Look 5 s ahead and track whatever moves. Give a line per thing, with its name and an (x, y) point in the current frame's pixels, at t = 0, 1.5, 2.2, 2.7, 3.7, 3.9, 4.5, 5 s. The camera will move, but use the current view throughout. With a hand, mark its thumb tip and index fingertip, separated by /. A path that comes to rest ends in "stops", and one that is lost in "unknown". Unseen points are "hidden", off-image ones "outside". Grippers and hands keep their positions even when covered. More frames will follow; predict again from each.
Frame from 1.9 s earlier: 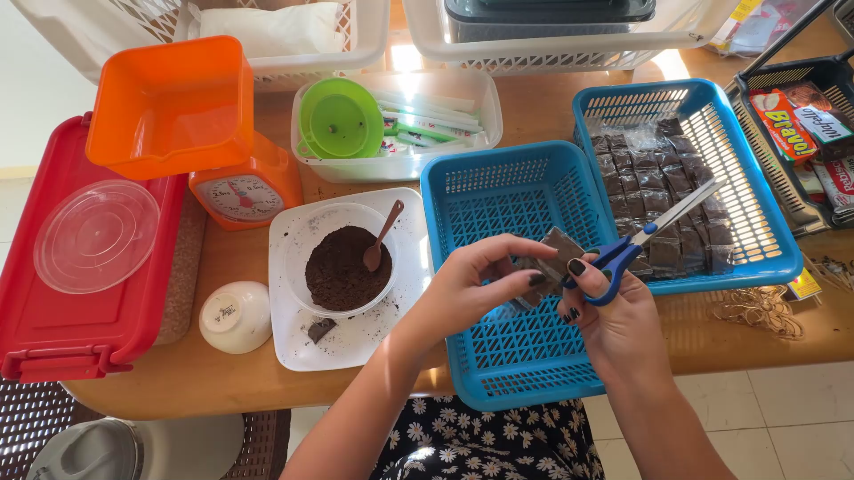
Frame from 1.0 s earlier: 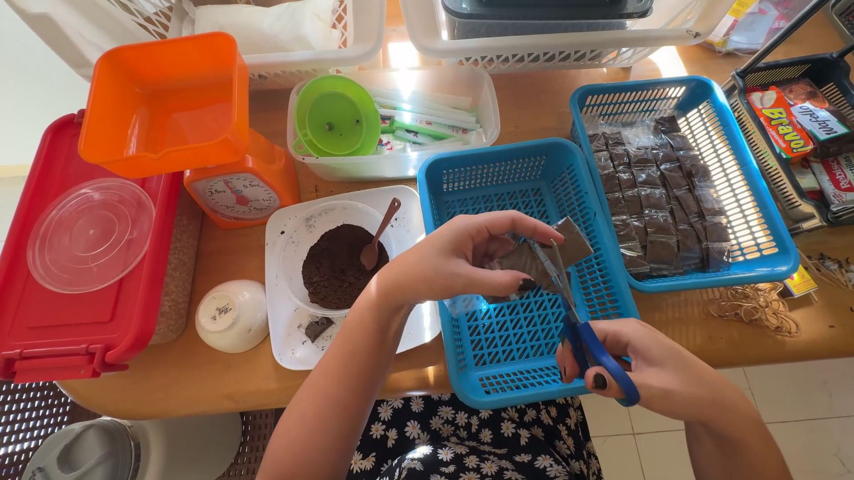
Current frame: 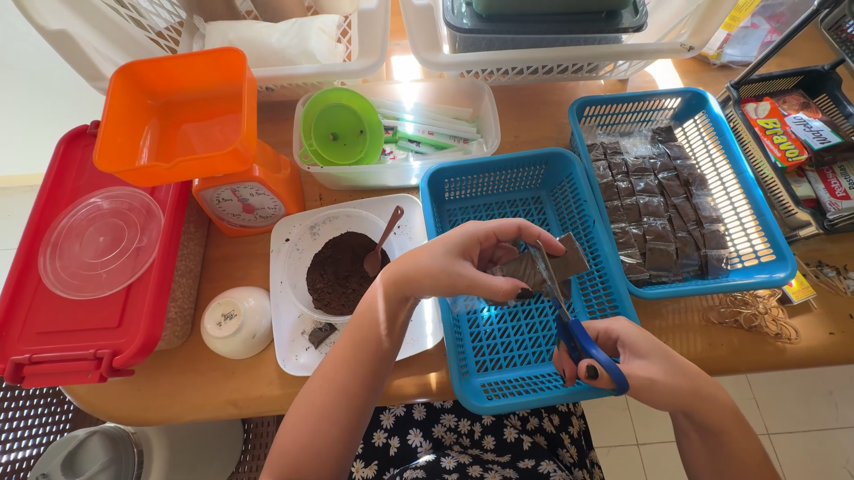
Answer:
blue-handled scissors: (567, 320) (566, 318) (565, 312) (562, 310) (595, 252) (601, 245) (637, 237) (561, 297)
strip of brown powder sachets: (542, 267) (545, 272) (547, 279) (548, 282) (529, 274) (529, 279) (548, 260) (535, 227)
left hand: (524, 292)/(558, 253) (530, 297)/(563, 259) (535, 307)/(571, 264) (533, 310)/(569, 269) (551, 290)/(574, 238) (545, 293)/(565, 237) (525, 276)/(544, 251) (518, 246)/(540, 216)
right hand: (581, 363)/(570, 379) (571, 366)/(570, 377) (574, 360)/(563, 369) (573, 354)/(559, 363) (548, 289)/(540, 281) (553, 283)/(543, 275) (580, 270)/(574, 269) (567, 341)/(561, 355)

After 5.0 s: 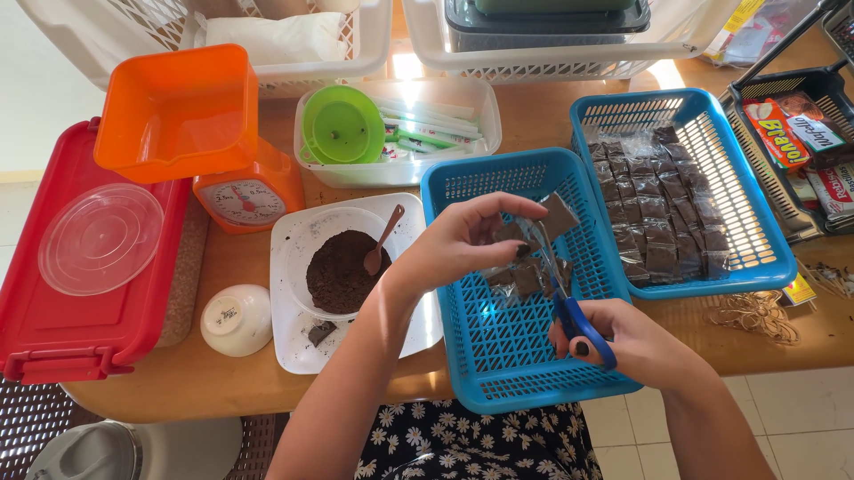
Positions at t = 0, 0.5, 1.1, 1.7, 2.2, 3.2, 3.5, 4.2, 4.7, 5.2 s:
strip of brown powder sachets: (536, 227) (533, 242) (534, 244) (540, 251) (540, 254) (542, 261) (541, 270) (539, 273) (542, 277) (547, 284)
left hand: (519, 245)/(542, 216) (522, 272)/(549, 226) (523, 275)/(550, 226) (522, 283)/(552, 235) (519, 279)/(554, 240) (530, 270)/(550, 247) (532, 279)/(551, 261) (534, 288)/(553, 261) (533, 289)/(556, 264) (539, 303)/(563, 274)
right hand: (568, 341)/(562, 355) (556, 341)/(553, 354) (556, 342)/(552, 357) (554, 349)/(557, 363) (558, 354)/(569, 366) (560, 360)/(567, 367) (568, 361)/(562, 369) (569, 359)/(561, 370) (555, 361)/(561, 367) (562, 355)/(551, 360)

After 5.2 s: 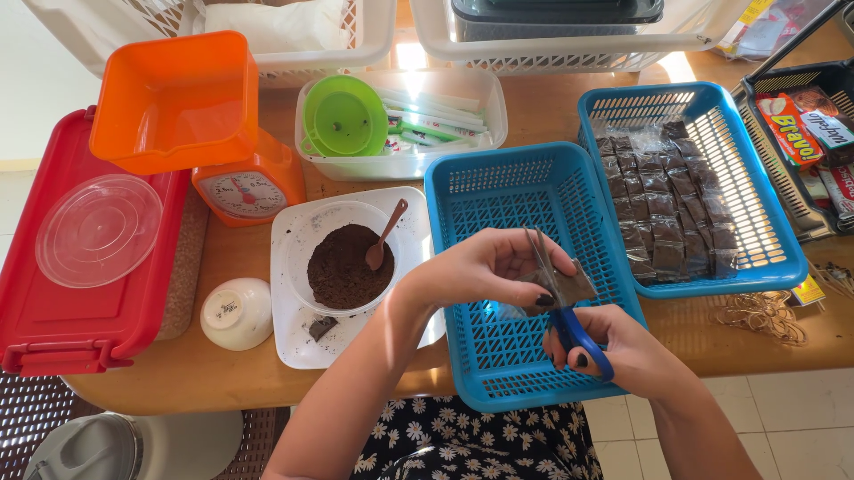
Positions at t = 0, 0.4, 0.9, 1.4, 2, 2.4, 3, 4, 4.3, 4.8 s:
blue-handled scissors: (562, 308) (601, 287) (669, 254) (751, 224) (662, 210) (704, 189) (585, 249) (602, 229) (576, 309) (567, 314)
strip of brown powder sachets: (558, 284) (555, 264) (548, 247) (565, 254) (545, 250) (545, 250) (545, 250) (545, 250) hidden hidden
strip of brown powder sachets: hidden hidden hidden (695, 197) (695, 197) (677, 168) (571, 289) (537, 290) (505, 253) (520, 257)
left hand: (546, 302)/(571, 272) (540, 281)/(561, 255) (530, 244)/(552, 239) (533, 258)/(541, 227) (533, 266)/(538, 238) (535, 266)/(541, 243) (583, 308)/(586, 281) (543, 291)/(568, 267) (511, 257)/(533, 218) (527, 263)/(549, 231)
right hand: (568, 354)/(556, 359) (611, 345)/(586, 349) (644, 305)/(612, 304) (726, 234)/(725, 227) (678, 235)/(692, 217) (704, 211)/(711, 199) (598, 290)/(585, 278) (583, 258)/(585, 237) (565, 345)/(560, 338) (569, 357)/(560, 366)

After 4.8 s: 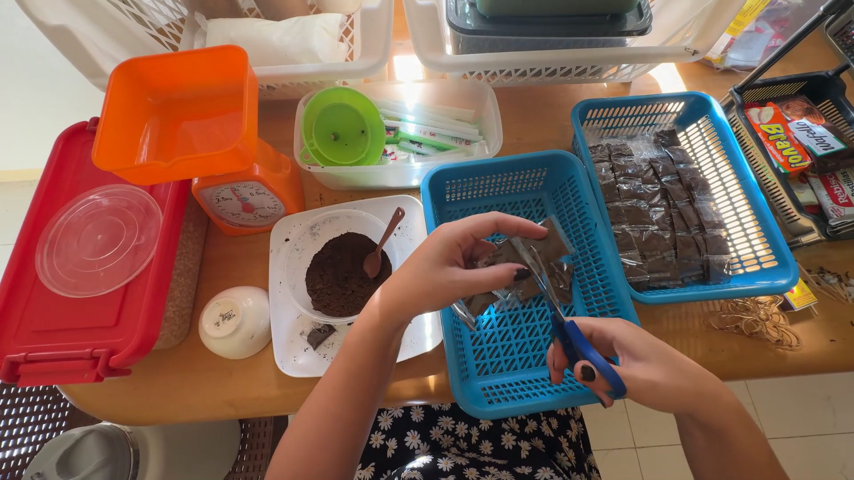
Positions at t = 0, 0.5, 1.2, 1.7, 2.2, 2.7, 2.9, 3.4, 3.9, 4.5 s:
strip of brown powder sachets: (514, 264) (516, 270) (514, 270) (510, 275) (513, 280) (514, 281) (514, 281) (520, 287) (525, 289) (531, 294)
left hand: (521, 270)/(542, 239) (525, 278)/(548, 241) (525, 280)/(548, 241) (527, 282)/(547, 253) (524, 289)/(541, 257) (526, 295)/(545, 256) (525, 295)/(545, 257) (530, 301)/(550, 266) (533, 306)/(554, 270) (541, 313)/(561, 275)

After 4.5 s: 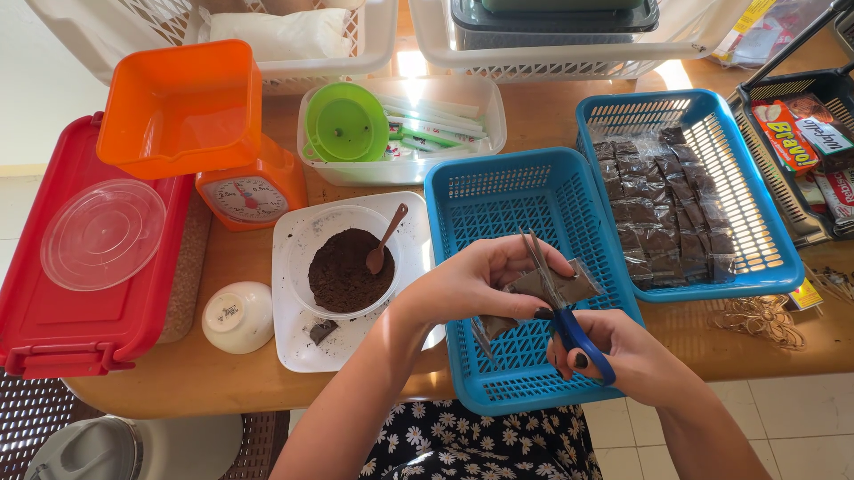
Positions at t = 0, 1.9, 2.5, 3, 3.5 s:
blue-handled scissors: (560, 309) (644, 307) (627, 315) (612, 321) (670, 312)
strip of brown powder sachets: (534, 291) (506, 306) stops
left hand: (544, 309)/(564, 271) outside/(801, 126) (681, 261)/(635, 255) outside outside
right hand: (565, 353)/(558, 365) (644, 372)/(613, 367) (622, 378)/(592, 367) (604, 386)/(581, 374) (676, 384)/(636, 368)

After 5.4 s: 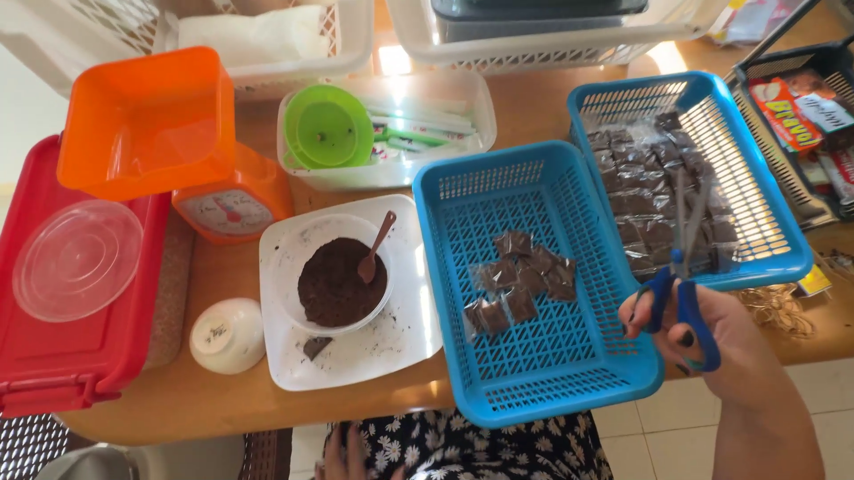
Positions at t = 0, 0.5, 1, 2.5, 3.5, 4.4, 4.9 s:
blue-handled scissors: (679, 267) (690, 256) (693, 262) (613, 274) (635, 304) (583, 336) (582, 337)
strip of brown powder sachets: (500, 311) (500, 311) (500, 311) (537, 286) (523, 265) (528, 286) (528, 290)
right hand: (674, 328)/(640, 320) (692, 319)/(647, 307) (686, 322)/(647, 311) (573, 320)/(562, 288) (630, 363)/(599, 350) (598, 389)/(590, 401) (595, 389)/(590, 405)

